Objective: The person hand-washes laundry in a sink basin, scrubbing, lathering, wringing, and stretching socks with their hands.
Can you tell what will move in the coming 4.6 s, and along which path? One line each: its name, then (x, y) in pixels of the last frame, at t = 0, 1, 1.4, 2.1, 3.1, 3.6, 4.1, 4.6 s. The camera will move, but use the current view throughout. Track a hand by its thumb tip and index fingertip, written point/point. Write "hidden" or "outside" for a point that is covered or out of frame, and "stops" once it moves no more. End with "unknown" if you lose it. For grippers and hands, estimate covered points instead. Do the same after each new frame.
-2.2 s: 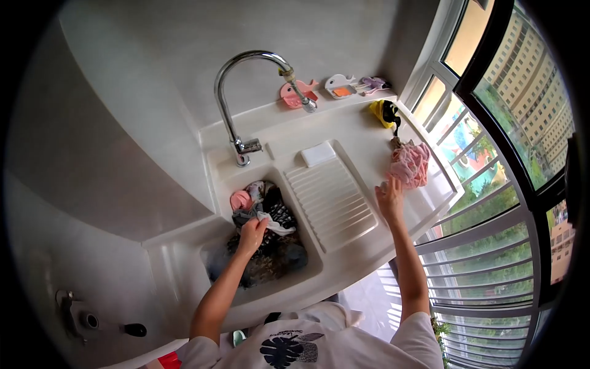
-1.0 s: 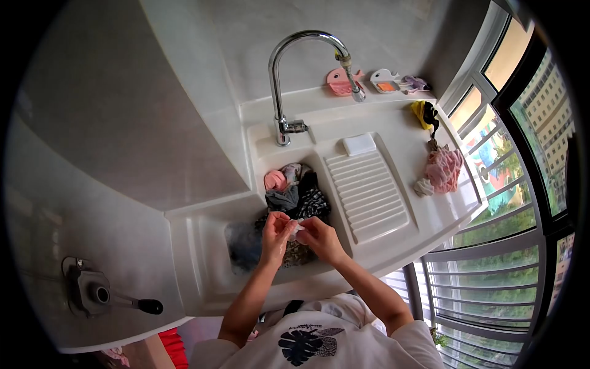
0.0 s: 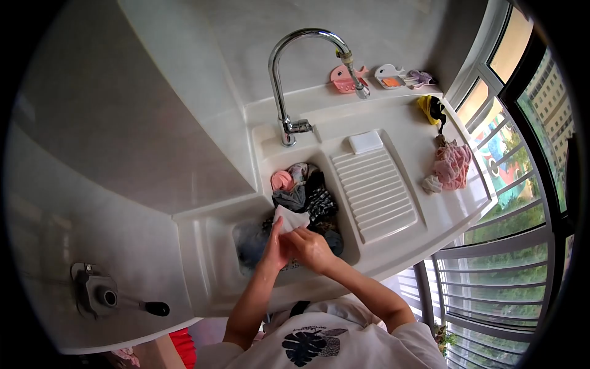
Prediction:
white sock: (291, 220) (292, 229) (286, 233) (257, 237) hidden hidden hidden (295, 228)
left hand: (278, 220)/(292, 218) (275, 225)/(286, 232) (262, 238)/(274, 230) (265, 240)/(263, 241) (290, 216)/(300, 221) (290, 213)/(299, 217) (286, 213)/(293, 220) (281, 216)/(288, 224)
right hand: (296, 243)/(291, 234) (277, 234)/(283, 232) (257, 253)/(267, 256) (293, 241)/(294, 241) (289, 221)/(295, 223) (288, 218)/(295, 217) (291, 219)/(297, 220) (277, 237)/(287, 239)

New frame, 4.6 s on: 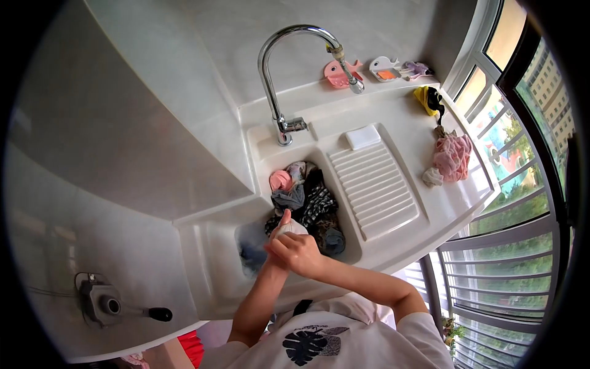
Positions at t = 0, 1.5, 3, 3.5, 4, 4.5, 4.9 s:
white sock: (293, 229) (298, 242) (299, 240) (355, 149) (365, 133) (351, 166) (320, 198)
left hand: (279, 217)/(286, 225) (284, 217)/(296, 222) (284, 220)/(301, 216) (346, 156)/(345, 157) (366, 145)/(366, 143) (329, 152)/(338, 156) (297, 206)/(308, 207)
right hand: (275, 239)/(285, 240) (287, 217)/(296, 222) (291, 218)/(302, 217) (373, 153)/(368, 144) (379, 141)/(372, 130) (365, 156)/(362, 148) (294, 220)/(302, 218)

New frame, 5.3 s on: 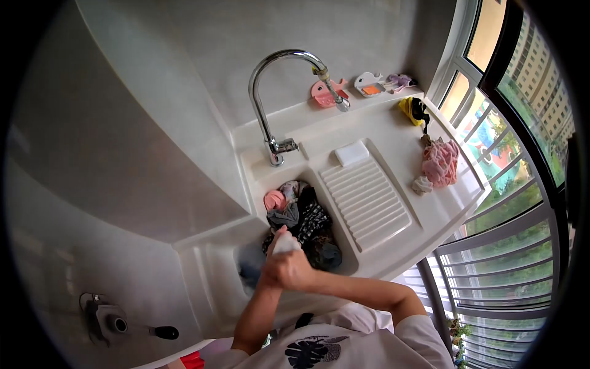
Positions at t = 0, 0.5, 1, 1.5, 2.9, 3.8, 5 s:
white sock: (287, 244) (293, 249) (299, 254) (289, 251) (287, 251) (297, 262) (297, 251)
left hand: (282, 227)/(283, 237) (279, 237)/(287, 240) (280, 238)/(298, 233) (290, 240)/(301, 248) (271, 240)/(281, 238) (288, 238)/(297, 238) (291, 239)/(296, 250)
right hand: (273, 261)/(276, 259) (281, 235)/(286, 236) (294, 229)/(303, 225) (280, 273)/(283, 267) (301, 248)/(305, 244) (288, 245)/(291, 241) (284, 259)/(287, 256)

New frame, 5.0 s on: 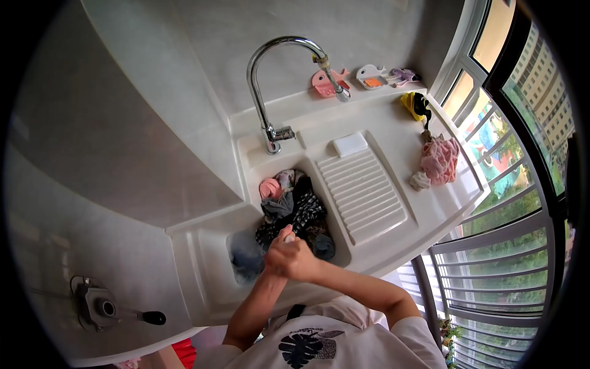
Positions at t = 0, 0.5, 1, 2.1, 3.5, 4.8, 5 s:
white sock: (289, 240) (292, 256) (289, 243) hidden (313, 234) (312, 263) (311, 236)
left hand: (284, 228)/(288, 239) (284, 227)/(294, 228) (286, 230)/(289, 238) (286, 229)/(296, 230) (290, 233)/(298, 227) (299, 229)/(313, 227) (298, 229)/(309, 233)
right hand: (275, 247)/(277, 245) (283, 241)/(284, 236) (280, 255)/(281, 249) (290, 249)/(294, 247) (332, 214)/(328, 216) (299, 246)/(308, 246) (297, 255)/(306, 255)

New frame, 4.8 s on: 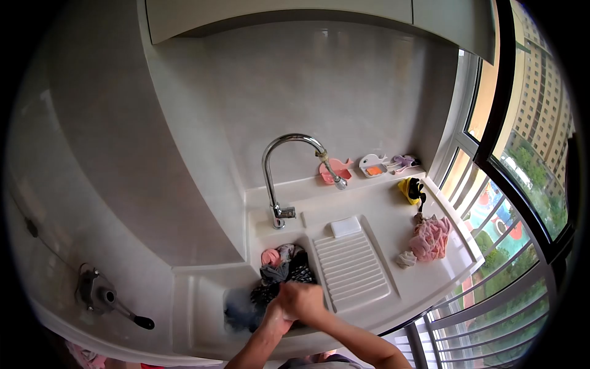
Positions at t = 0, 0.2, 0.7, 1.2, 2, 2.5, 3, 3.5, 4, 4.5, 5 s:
white sock: (289, 315) (291, 293) hidden hidden (321, 302) (316, 315) (303, 306) (306, 301) (314, 294) (304, 298) (295, 302)
left hand: (284, 287)/(296, 288) (284, 288)/(292, 292) (289, 287)/(302, 291) (287, 290)/(299, 289) (306, 295)/(312, 293) (305, 312)/(309, 308) (289, 288)/(296, 288) (300, 301)/(312, 295) (312, 298)/(319, 293) (300, 295)/(304, 295) (292, 291)/(299, 291)
right hand: (278, 297)/(286, 298) (275, 304)/(282, 305) (280, 298)/(288, 300) (281, 300)/(290, 304) (332, 290)/(327, 287) (317, 314)/(319, 310) (316, 308)/(305, 304) (320, 290)/(318, 294) (336, 289)/(331, 297) (292, 298)/(298, 299) (278, 301)/(287, 302)

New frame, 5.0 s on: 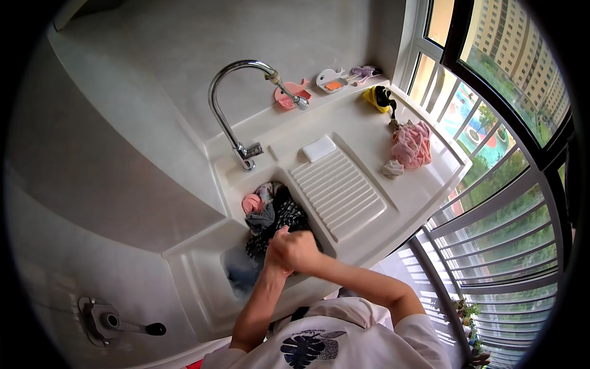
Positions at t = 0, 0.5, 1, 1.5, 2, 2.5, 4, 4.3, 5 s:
white sock: (291, 245) (284, 251) (291, 238) (308, 246) (307, 235) (299, 237) (291, 238) (291, 236) (287, 243)
left hand: (284, 233)/(292, 230) (274, 229)/(283, 229) (282, 227)/(292, 226) (303, 224)/(313, 221) (295, 230)/(304, 235) (290, 230)/(297, 230) (279, 224)/(289, 226) (274, 239)/(279, 235) (276, 232)/(286, 234)
right hand: (273, 249)/(283, 248) (276, 225)/(281, 225) (268, 262)/(269, 257) (301, 224)/(301, 219) (285, 246)/(291, 249) (317, 213)/(309, 223) (270, 248)/(277, 249) (269, 243)/(278, 248) (262, 257)/(274, 259)

